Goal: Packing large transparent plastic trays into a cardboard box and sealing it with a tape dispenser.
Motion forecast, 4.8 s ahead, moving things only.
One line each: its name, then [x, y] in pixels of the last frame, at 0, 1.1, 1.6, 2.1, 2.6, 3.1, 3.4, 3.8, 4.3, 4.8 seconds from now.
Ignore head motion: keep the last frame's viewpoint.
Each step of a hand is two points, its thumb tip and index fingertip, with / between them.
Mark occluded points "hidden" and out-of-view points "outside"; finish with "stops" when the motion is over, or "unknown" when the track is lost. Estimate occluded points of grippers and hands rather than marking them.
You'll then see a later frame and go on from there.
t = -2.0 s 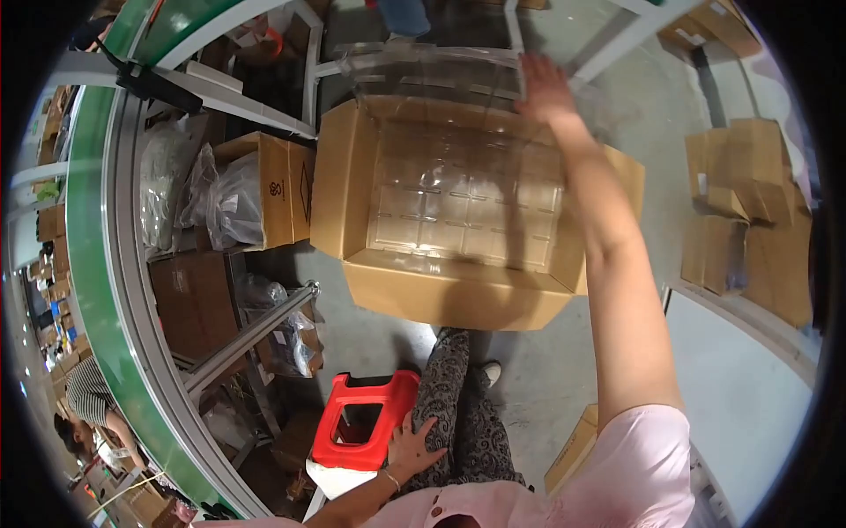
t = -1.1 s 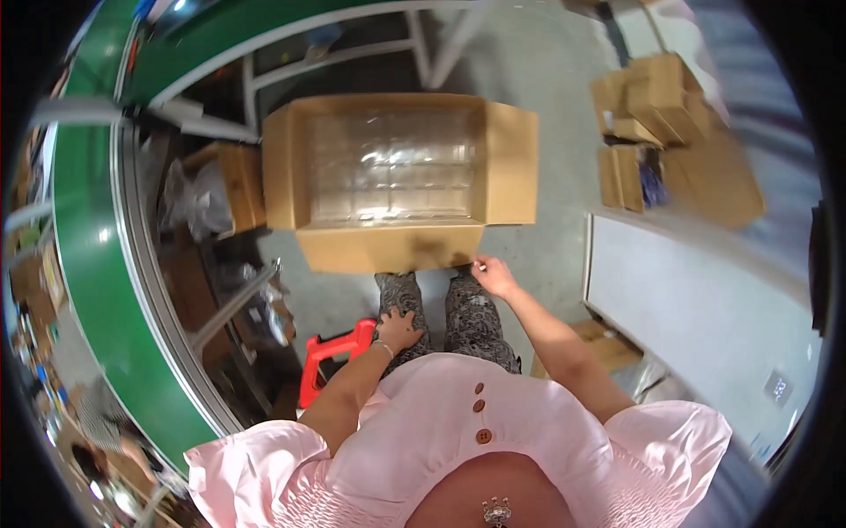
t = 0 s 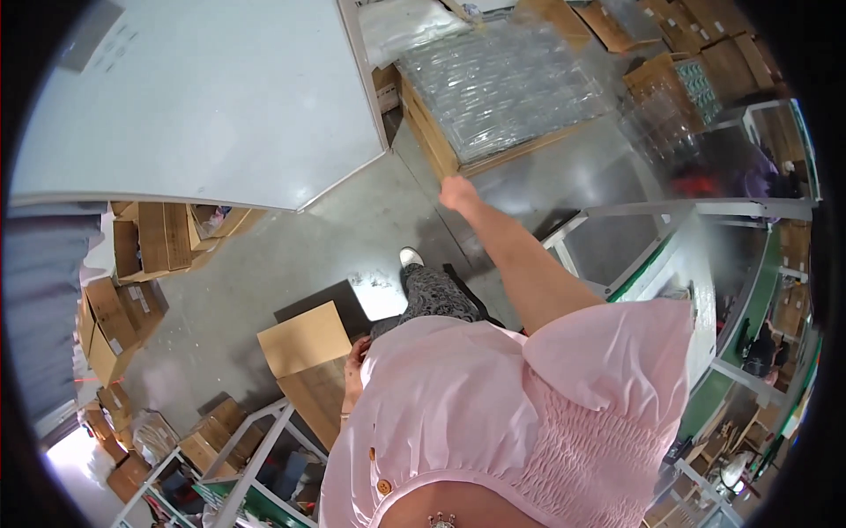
left hand: [374, 354]/[368, 340] [351, 358]/[350, 357] [277, 407]/[279, 405] [348, 390]/[353, 390] [318, 359]/[327, 353] [298, 392]/[308, 382] [297, 444]/[307, 442] unknown
right hand: [441, 194]/[446, 192] [349, 213]/[341, 204] [126, 448]/[127, 445] unknown

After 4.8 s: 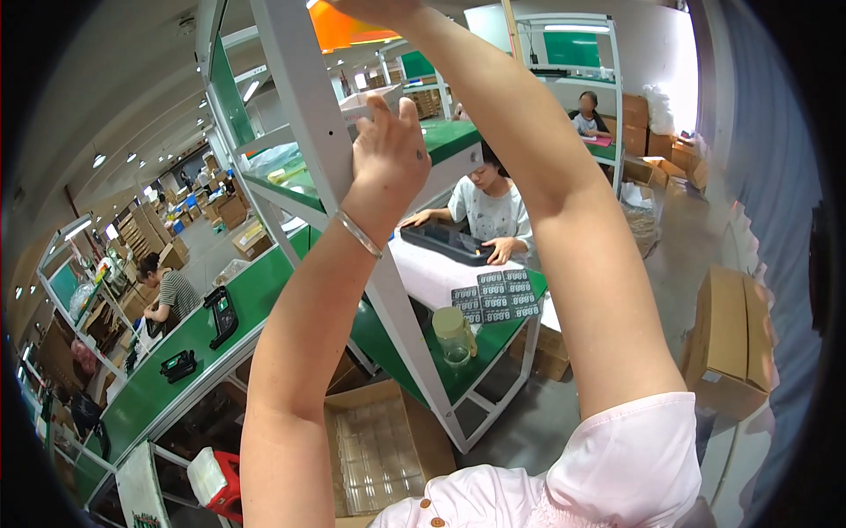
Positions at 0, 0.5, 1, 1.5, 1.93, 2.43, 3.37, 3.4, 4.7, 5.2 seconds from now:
large open cardboard box: [381, 449] [381, 449] [381, 449] [381, 449] [387, 506] outside [392, 511] [392, 511] [406, 515] [406, 515]
large transparent plastic tray: [377, 455] [377, 455] [377, 455] [377, 455] [388, 490] [374, 518] [384, 501] [384, 501] [417, 520] [417, 520]
orange tape dispenser with yellowish tape roll: [350, 26] [538, 205] [442, 449] [462, 511] [475, 499] [493, 516] [485, 522] [483, 522] outside outside
left hand: [406, 143]/[399, 110] [528, 274]/[559, 258] [416, 489]/[409, 470] outside [332, 527]/outside outside [447, 513]/[444, 509] stops
right hand: outside [644, 224]/[635, 204] [389, 498]/[418, 459] [443, 522]/[447, 504] [465, 501]/[464, 494] [475, 520]/[479, 511] [481, 520]/[476, 513] [481, 518]/[475, 512] [467, 523]/[460, 522] [472, 521]/[466, 519]

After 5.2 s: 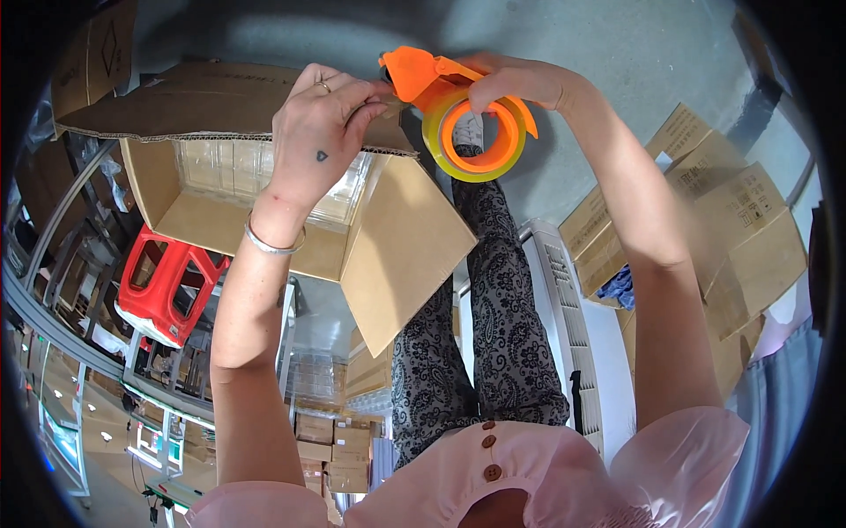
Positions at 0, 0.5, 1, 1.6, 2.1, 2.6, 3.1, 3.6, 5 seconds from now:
large open cardboard box: [251, 178] [251, 178] [251, 178] [251, 178] [251, 178] [251, 178] [251, 178] [285, 190] [316, 147]
large transparent plastic tray: [235, 172] [235, 172] [235, 172] [235, 172] [235, 172] [235, 172] [235, 172] [235, 172] [329, 125]
orange tape dispenser with yellowish tape roll: [460, 112] [454, 155] [512, 192] [458, 137] [448, 163] [453, 161] [492, 191] [485, 204] [466, 157]
left hand: [381, 105]/[384, 94] [369, 142]/[373, 131] [293, 112]/[319, 102] [360, 149]/[352, 97] [361, 174]/[355, 133] [370, 164]/[368, 148] [376, 180]/[400, 162] [454, 273]/[440, 242] outside
right hand: [475, 106]/[445, 88] [479, 166]/[449, 138] [532, 204]/[507, 170] [477, 137]/[449, 107] [469, 167]/[445, 143] [485, 176]/[460, 145] [517, 208]/[499, 170] [512, 217]/[488, 182] [491, 182]/[495, 121]

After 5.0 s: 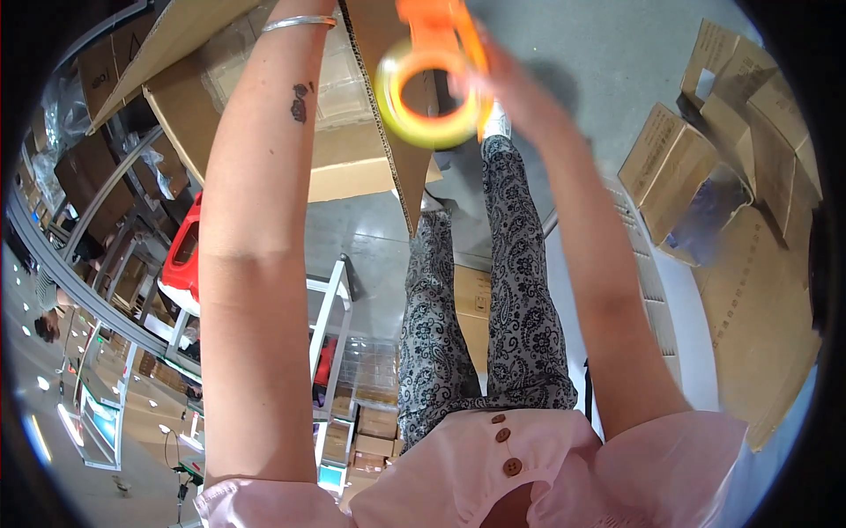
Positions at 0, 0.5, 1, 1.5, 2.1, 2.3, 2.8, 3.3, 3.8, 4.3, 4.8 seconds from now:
large open cardboard box: [311, 106] [316, 84] [355, 94] [355, 94] [355, 94] [355, 94] [307, 79] [321, 107] [319, 91] [338, 43] [397, 67]
large transparent plastic tray: [324, 86] [296, 82] [332, 98] [332, 98] [332, 98] [332, 98] [332, 98] [332, 98] [332, 98] [386, 84] [432, 75]
orange tape dispenser with yellowish tape roll: [434, 69] [449, 272] [431, 273] [435, 278] [467, 266] [486, 238] [461, 233] [475, 247] [435, 233] [581, 61] [545, 241]
right hand: [463, 85]/[463, 30] [456, 295]/[468, 236] [438, 293]/[444, 236] [440, 299]/[447, 243] [470, 291]/[488, 233] [488, 265]/[507, 206] [472, 263]/[477, 194] [488, 269]/[484, 205] [441, 257]/[452, 195] [627, 42]/[610, 29] [539, 260]/[574, 210]

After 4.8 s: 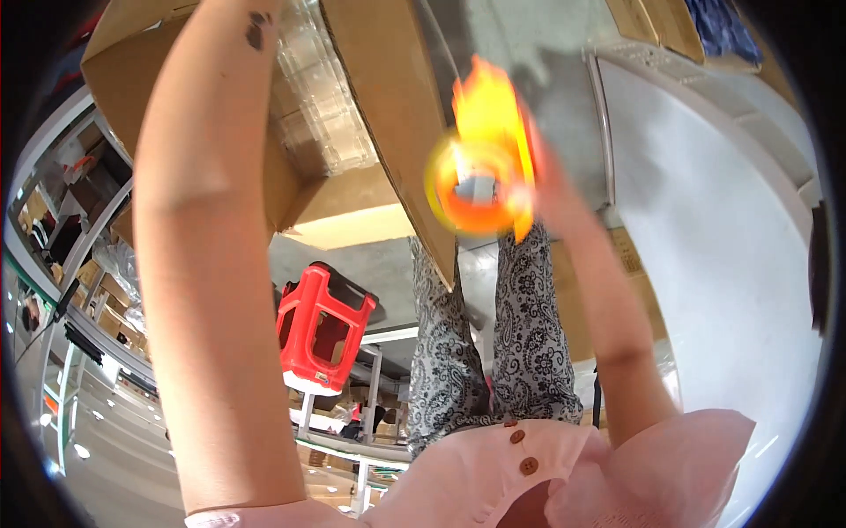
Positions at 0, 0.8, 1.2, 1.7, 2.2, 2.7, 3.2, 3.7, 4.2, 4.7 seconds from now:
large open cardboard box: [311, 112] [330, 107] [330, 107] [330, 107] [330, 107] [330, 107] [330, 107] [353, 151] [328, 128] [312, 117]
large transparent plastic tray: [317, 99] hidden hidden hidden hidden hidden [363, 88] stops
orange tape dispenser with yellowish tape roll: [485, 152] [487, 293] [489, 293] [482, 296] [485, 297] [490, 287] [528, 243] [537, 244] [504, 253] [476, 250]
right hand: [494, 179]/[493, 90] [492, 314]/[497, 258] [490, 316]/[498, 259] [491, 321]/[494, 264] [492, 319]/[493, 264] [495, 310]/[501, 252] [543, 268]/[549, 206] [554, 264]/[545, 199] [513, 275]/[511, 209] [486, 275]/[485, 206]

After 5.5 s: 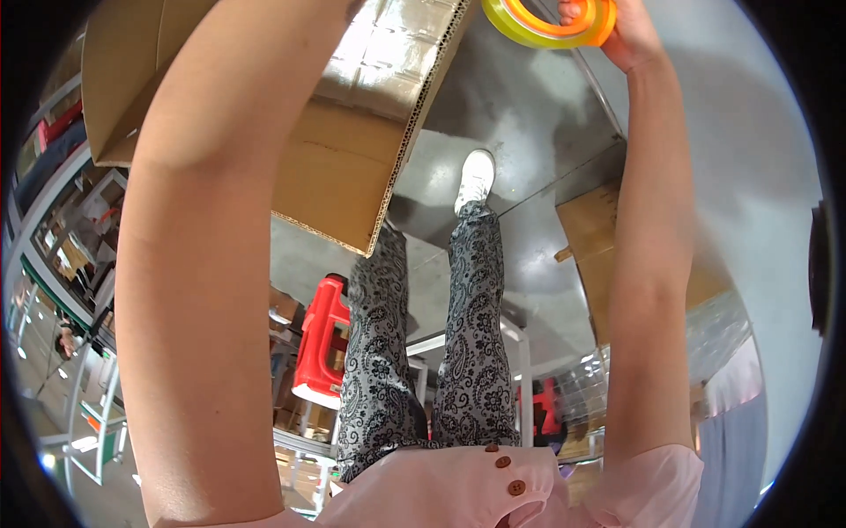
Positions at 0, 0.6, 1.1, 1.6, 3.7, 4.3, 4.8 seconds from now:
large open cardboard box: [330, 106] [403, 118] [457, 131] [466, 135] [466, 135] [463, 159] [478, 262]
large transparent plastic tray: [386, 53] [441, 79] [500, 115] [500, 209] [500, 209] [500, 209] [496, 254]
orange tape dispenser with yellowish tape roll: [553, 16] [467, 314] [433, 310] [460, 318] [420, 301] [418, 296] [523, 281]
right hand: outside [468, 338]/[496, 279] [424, 333]/[457, 282] [454, 337]/[489, 290] [411, 322]/[445, 271] [408, 315]/[453, 272] [523, 299]/[547, 263]

